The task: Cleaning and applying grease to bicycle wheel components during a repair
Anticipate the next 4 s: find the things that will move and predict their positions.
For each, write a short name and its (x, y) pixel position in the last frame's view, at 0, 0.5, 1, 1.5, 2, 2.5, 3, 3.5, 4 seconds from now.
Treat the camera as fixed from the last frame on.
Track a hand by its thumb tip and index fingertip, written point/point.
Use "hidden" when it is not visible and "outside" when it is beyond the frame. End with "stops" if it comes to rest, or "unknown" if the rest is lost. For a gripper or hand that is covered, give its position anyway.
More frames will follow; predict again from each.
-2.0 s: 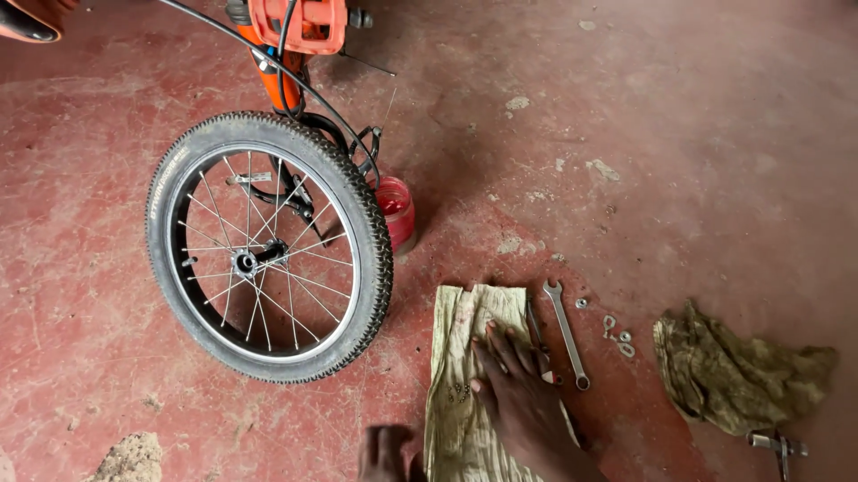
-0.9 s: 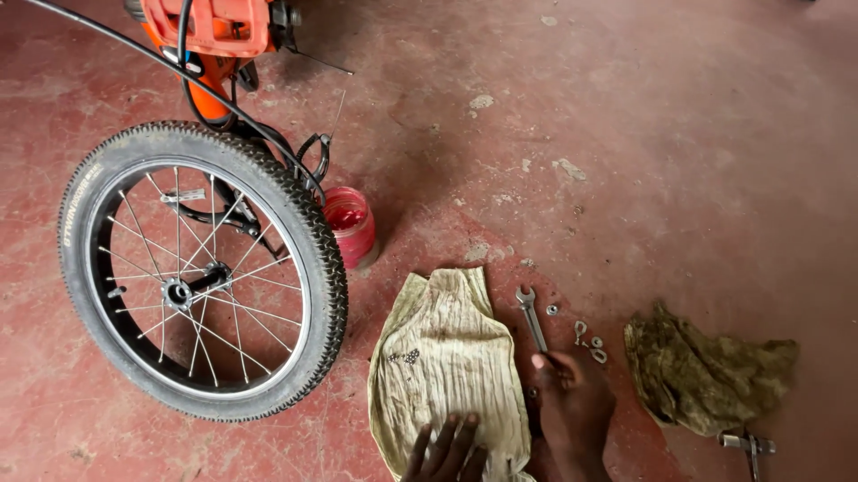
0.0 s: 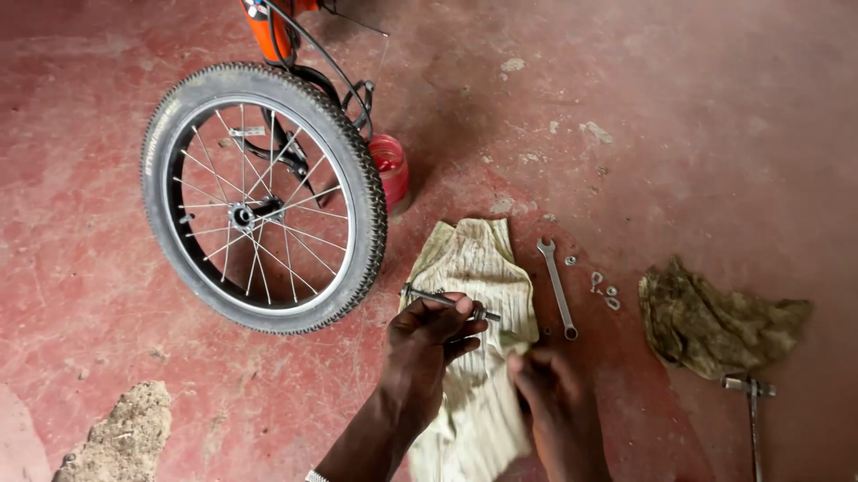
cream stained cloth: (469, 341) (467, 307) (472, 301) (474, 300) (473, 300) (474, 300) (475, 315) (471, 305) (470, 297)
metal wheel axle: (450, 303) (428, 306) (441, 314) (436, 321) (439, 323) (444, 323) (439, 311) stops
left hand: (463, 307)/(461, 306) (457, 312)/(456, 315) (466, 325)/(456, 328) (462, 318)/(464, 336) (471, 323)/(462, 342) (479, 331)/(469, 344) (442, 300)/(452, 313) (444, 298)/(456, 312) (468, 310)/(459, 326)
right hand: (519, 366)/(510, 367) (468, 335)/(471, 317) (476, 320)/(471, 317) (480, 340)/(475, 327) (481, 344)/(480, 335) (489, 338)/(480, 342) (511, 330)/(502, 315) (487, 337)/(492, 310) (489, 333)/(489, 320)

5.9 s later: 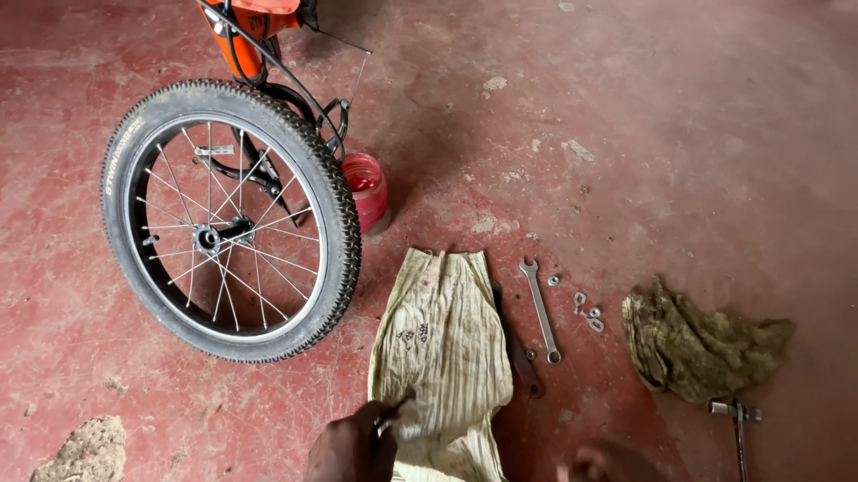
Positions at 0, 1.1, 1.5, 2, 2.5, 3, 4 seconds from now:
cream stained cloth: (442, 355) (434, 347) (434, 348) (436, 346) (440, 343) (445, 338) (438, 346)
metal wheel axle: (391, 412) (478, 319) stops
bunch of axle nuts and washers: (587, 311) (587, 311) (587, 311) (587, 305) (574, 278) (608, 294) (600, 299)
left hand: (393, 427)/(396, 416) (508, 467)/(502, 393) (503, 465)/(504, 395) (495, 418)/(485, 398) (485, 415)/(481, 391) (489, 418)/(487, 392) (486, 428)/(482, 389)
right hand: (568, 449)/(568, 463) (489, 363)/(491, 354) (475, 361)/(480, 353) (597, 315)/(604, 303) (569, 283)/(570, 268) (604, 282)/(600, 277) (598, 300)/(606, 298)

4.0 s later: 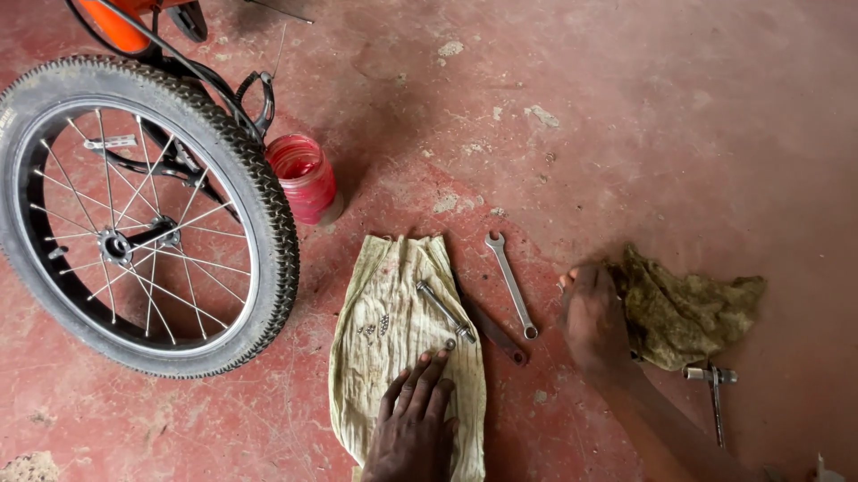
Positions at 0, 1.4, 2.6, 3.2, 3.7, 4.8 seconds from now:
bunch of axle nuts and washers: (568, 281) (567, 297) (445, 376) (401, 359) (395, 358) (393, 369)
left hand: (457, 424)/(450, 385) (460, 426)/(451, 385) (415, 369)/(415, 349) (383, 345)/(407, 341) (373, 352)/(388, 351) (370, 366)/(393, 359)
right hand: (568, 280)/(576, 278) (565, 302)/(569, 296) (449, 349)/(428, 344) (431, 347)/(450, 409) (486, 481)/(490, 480) (444, 369)/(441, 368)

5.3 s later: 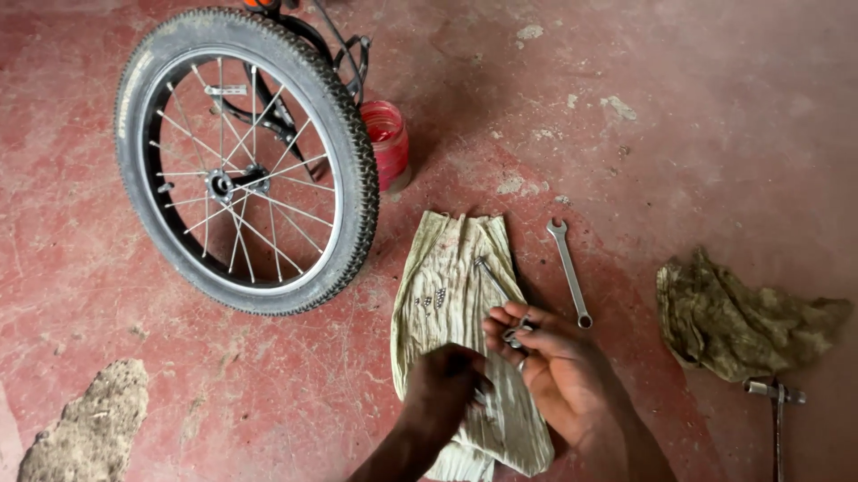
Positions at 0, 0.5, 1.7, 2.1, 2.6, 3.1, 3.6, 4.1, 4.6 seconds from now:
cream stained cloth: (463, 328) (463, 328) (463, 328) (453, 319) (459, 319) (453, 297) stops
bunch of axle nuts and washers: (513, 337) (495, 336) (495, 363) (475, 350) (455, 351) (450, 346) (491, 336) (488, 340) (492, 344)
left hand: (477, 370)/(481, 371) (480, 338)/(482, 339) (469, 338)/(477, 344) (462, 323)/(466, 341) (450, 314)/(460, 321) (442, 314)/(449, 315) (452, 317)/(456, 336) (478, 350)/(476, 343) (470, 355)/(478, 340)
right hand: (523, 334)/(513, 310) (509, 322)/(497, 316) (499, 319)/(486, 330) (481, 323)/(477, 335) (485, 327)/(473, 341) (536, 348)/(520, 332) (510, 334)/(487, 316) (500, 331)/(487, 336) (499, 334)/(488, 342)

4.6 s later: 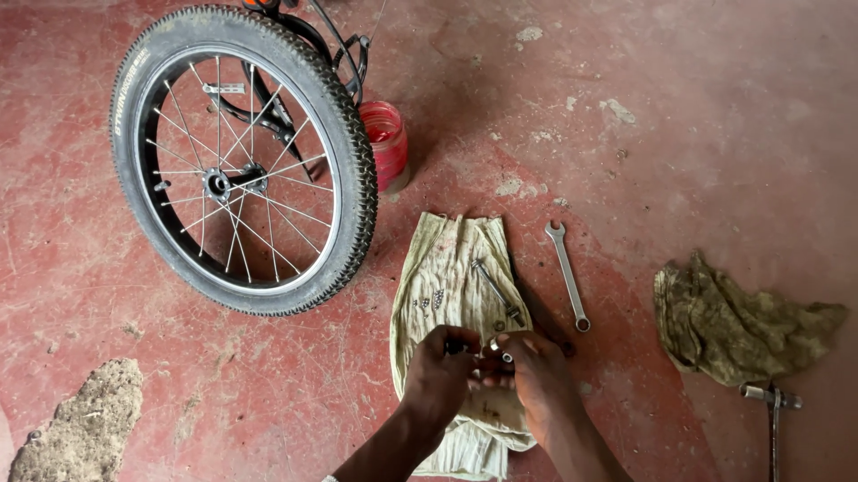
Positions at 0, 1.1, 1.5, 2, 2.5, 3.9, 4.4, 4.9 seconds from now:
jar of red grease: (383, 142) (383, 142) (387, 148) (415, 150) (487, 95) (226, 284) (236, 278) (226, 290)
small bicycle wheel: (243, 163) (243, 163) (243, 163) (238, 193) (276, 216) (266, 179) stops
left hand: (474, 359)/(482, 345) (468, 295)/(460, 264) (448, 245)/(415, 227) (267, 241)/(188, 180) (315, 240)/(258, 203) (150, 252)/(245, 253) (165, 238)/(260, 254) (144, 263)/(228, 261)
right hand: (502, 339)/(491, 347) (500, 268)/(494, 266) (416, 114)/(403, 127) (412, 177)/(431, 111) (484, 111)/(544, 41) (322, 334)/(282, 281) (335, 328)/(309, 290) (294, 332)/(274, 289)

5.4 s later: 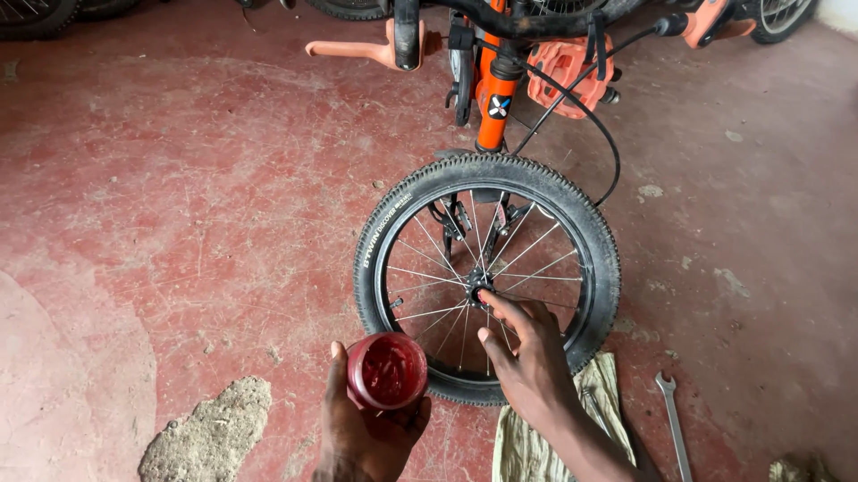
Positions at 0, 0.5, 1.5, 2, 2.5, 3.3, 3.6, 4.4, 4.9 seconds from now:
jar of red grease: (386, 374) (375, 391) (387, 390) (389, 388) (393, 361) (414, 367) (415, 369) (418, 368) (378, 398)
left hand: (328, 352)/(379, 349) (322, 374)/(372, 368) (329, 366)/(380, 364) (332, 362)/(379, 363) (348, 331)/(394, 337) (395, 341)/(410, 364) (396, 348)/(404, 355) (391, 349)/(426, 356) (336, 373)/(382, 366)
right hand: (486, 335)/(482, 295) (474, 354)/(481, 295) (495, 336)/(484, 290) (510, 338)/(496, 296) (462, 402)/(434, 356) (442, 443)/(419, 388) (438, 450)/(437, 398) (454, 432)/(443, 400) (465, 404)/(467, 371)

